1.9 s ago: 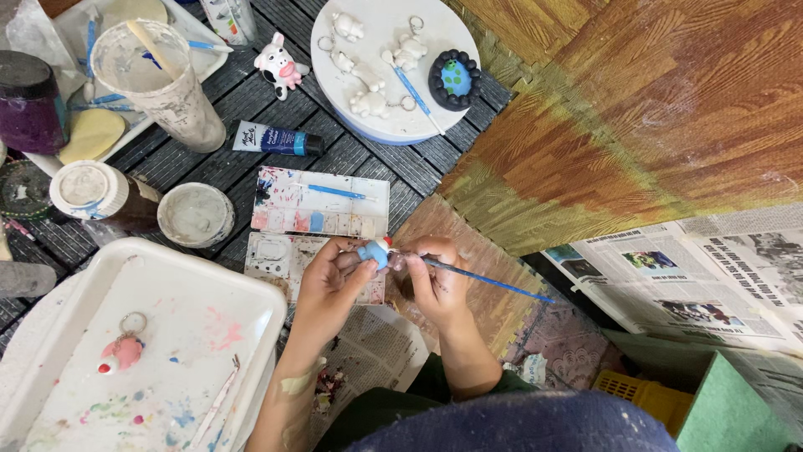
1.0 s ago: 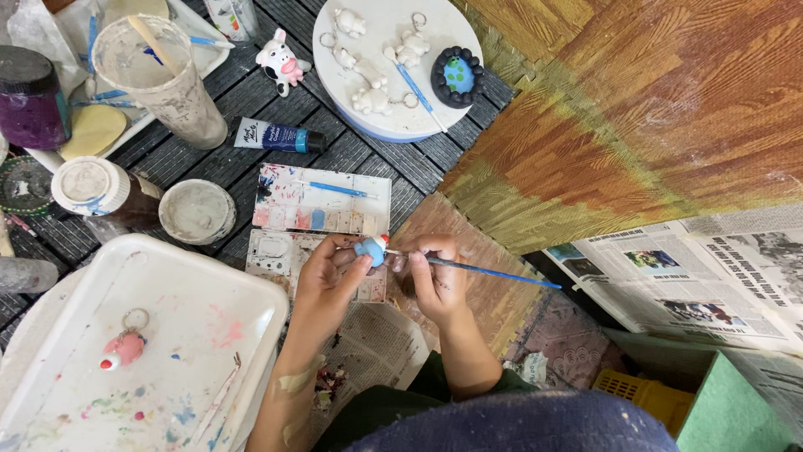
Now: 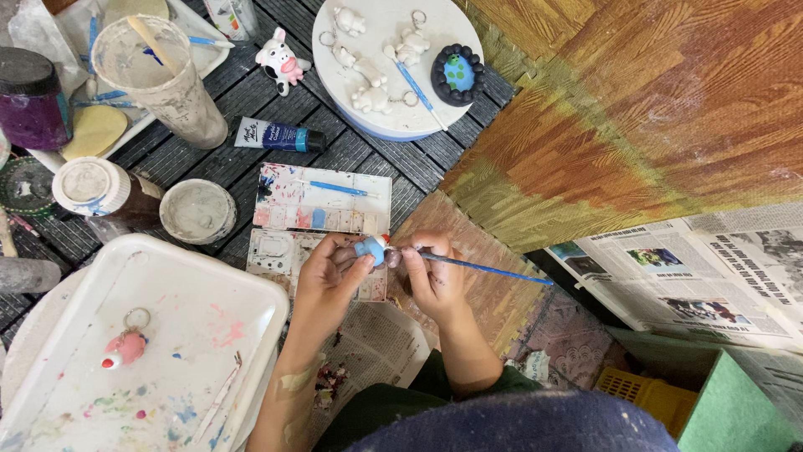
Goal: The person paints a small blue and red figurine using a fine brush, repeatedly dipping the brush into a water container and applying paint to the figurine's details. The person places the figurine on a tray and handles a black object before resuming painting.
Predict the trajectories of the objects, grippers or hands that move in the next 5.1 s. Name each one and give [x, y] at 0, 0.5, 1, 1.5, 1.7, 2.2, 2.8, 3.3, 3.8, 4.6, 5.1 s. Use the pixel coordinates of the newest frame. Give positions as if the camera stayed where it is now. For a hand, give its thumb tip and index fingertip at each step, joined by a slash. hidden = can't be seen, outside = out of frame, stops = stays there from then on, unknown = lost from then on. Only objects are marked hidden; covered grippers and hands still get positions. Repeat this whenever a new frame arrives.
blue and red figurine keychain: [371, 249] [372, 251] [372, 251] [368, 249] [368, 249] [366, 249] [368, 249] [368, 252] [369, 253] [349, 245] [337, 254]
fine blue paintbrush: [472, 265] [473, 266] [474, 267] [476, 261] [472, 262] [469, 263] [468, 263] [471, 263] [471, 262] [472, 261] [436, 263]
left hand: [370, 260]/[366, 250] [371, 261]/[367, 249] [372, 262]/[367, 251] [366, 259]/[361, 249] [362, 257]/[362, 244] [361, 257]/[359, 245] [365, 260]/[361, 247] [367, 263]/[363, 245] [368, 263]/[366, 247] [335, 249]/[348, 234] [321, 256]/[335, 241]
right hand: [407, 247]/[412, 244] [408, 247]/[412, 243] [411, 246]/[413, 242] [416, 248]/[417, 244] [412, 249]/[414, 246] [404, 250]/[410, 246] [406, 250]/[410, 246] [407, 248]/[412, 246] [409, 249]/[414, 244] [419, 251]/[427, 247] [391, 256]/[397, 251]

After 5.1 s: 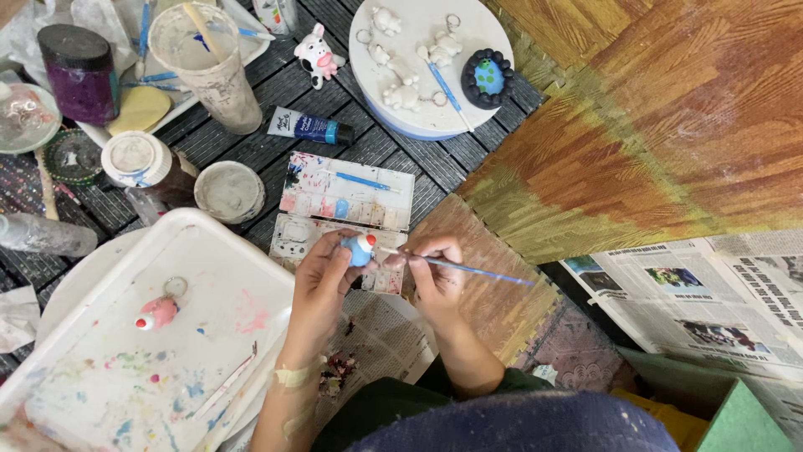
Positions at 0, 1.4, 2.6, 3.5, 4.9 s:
blue and red figurine keychain: [359, 249] [262, 377] [256, 378] [222, 369] [222, 374]
fine blue paintbrush: [457, 266] [343, 353] [346, 347] [343, 346] [319, 348]
left hand: [344, 249]/[358, 236] [273, 394]/[252, 368] [270, 394]/[244, 375] [202, 392]/[220, 358] [236, 386]/[215, 372]
right hand: [413, 254]/[419, 251] [300, 363]/[311, 353] [296, 361]/[305, 351] [284, 329]/[268, 330] [281, 358]/[282, 340]

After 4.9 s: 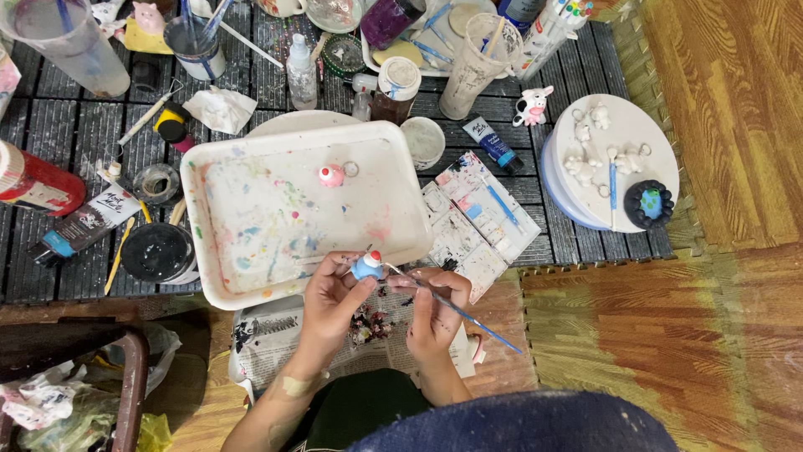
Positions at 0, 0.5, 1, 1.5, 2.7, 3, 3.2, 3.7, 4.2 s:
fine blue paintbrush: [454, 306] [450, 314] [448, 315] [459, 304] [422, 304] [430, 312] [433, 321] [423, 321] [439, 318]
right hand: [422, 290]/[432, 279] [415, 292]/[432, 280] [410, 293]/[424, 282] [428, 288]/[431, 281] [387, 281]/[398, 268] [399, 278]/[409, 271] [397, 285]/[415, 284] [393, 281]/[407, 290] [405, 275]/[429, 276]

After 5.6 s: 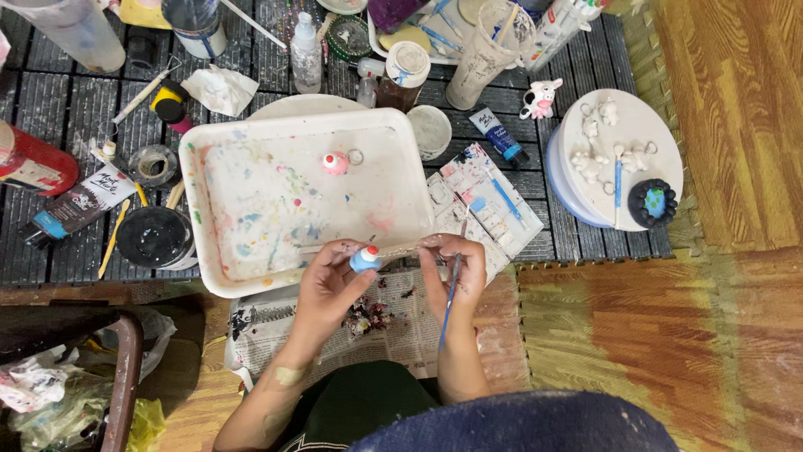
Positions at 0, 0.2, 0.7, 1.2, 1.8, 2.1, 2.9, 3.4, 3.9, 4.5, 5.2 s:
blue and red figurine keychain: [366, 259] [369, 259] [376, 250] [366, 206] [371, 203] [369, 204] [381, 216] stops
fine blue paintbrush: [454, 276] [453, 283] [441, 286] [426, 224] [432, 223] [431, 225] [506, 219] [427, 79] outside outside outside
left hand: [368, 277]/[360, 251] [373, 278]/[365, 251] [379, 270]/[374, 226] [365, 218]/[369, 178] [365, 224]/[369, 179] [333, 230]/[331, 202] [269, 243]/[271, 226] [252, 237]/[237, 223] [259, 243]/[241, 218] [259, 239]/[244, 216] [161, 101]/[143, 83]
right hand: [425, 250]/[447, 250] [425, 248]/[448, 250] [412, 234]/[429, 236] [404, 192]/[419, 188] [405, 200]/[420, 193] [406, 207]/[416, 197] [476, 195]/[457, 191] [401, 73]/[389, 69] [212, 2]/outside [204, 8]/outside [388, 70]/[378, 81]

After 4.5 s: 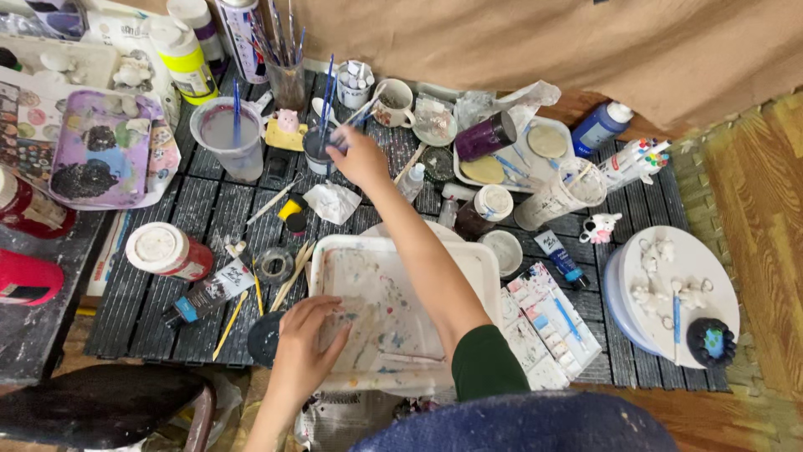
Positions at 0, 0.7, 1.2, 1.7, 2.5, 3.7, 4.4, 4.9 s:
small black bottle: [279, 167] [279, 167] [272, 172] [473, 346] [515, 380] [482, 376] [511, 363] [504, 357]
left hand: [343, 331]/[336, 310] [285, 212]/[275, 198] [289, 177]/[287, 175] [457, 352]/[457, 332] [430, 359]/[458, 310] [401, 355]/[421, 318] [493, 386]/[494, 352] [486, 373]/[486, 344]
right hand: [326, 150]/[332, 139] [464, 206]/[453, 212] [557, 297]/[546, 298] [448, 366]/[482, 334] [476, 396]/[509, 363] [453, 386]/[466, 374] [488, 375]/[523, 351] [504, 380]/[519, 347]

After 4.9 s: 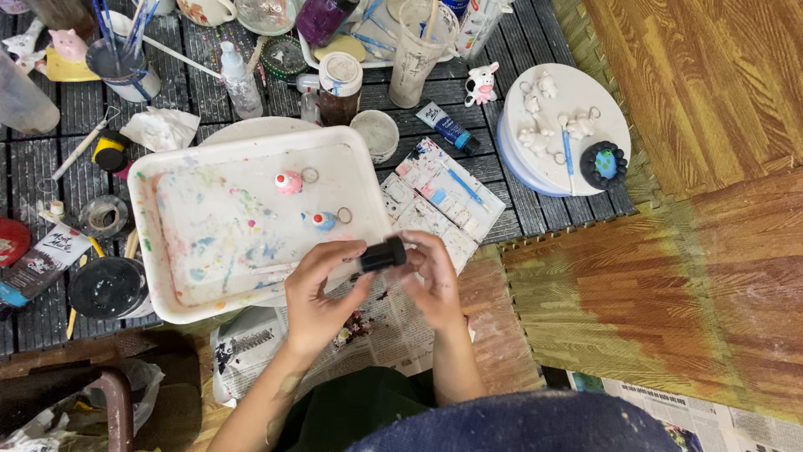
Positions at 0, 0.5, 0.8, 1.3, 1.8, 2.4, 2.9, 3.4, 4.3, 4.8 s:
small black bottle: [383, 255] [387, 256] [342, 300] [341, 308] [372, 283] [342, 319] [395, 269] [400, 270] [388, 269] [387, 277]
left hand: [370, 277]/[359, 247] [354, 271]/[346, 242] [300, 281]/[338, 232] [285, 307]/[309, 244] [223, 322]/[244, 242] [250, 381]/[273, 277] [267, 339]/[291, 263] [268, 348]/[305, 268] [382, 286]/[377, 258] [394, 307]/[396, 291]
right hand: [398, 275]/[404, 237] [390, 274]/[409, 249] [354, 316]/[351, 284] [356, 303]/[347, 281] [383, 290]/[375, 268] [344, 334]/[353, 285] [390, 276]/[394, 258] [388, 286]/[383, 270] [368, 277]/[393, 252] [375, 288]/[392, 265]

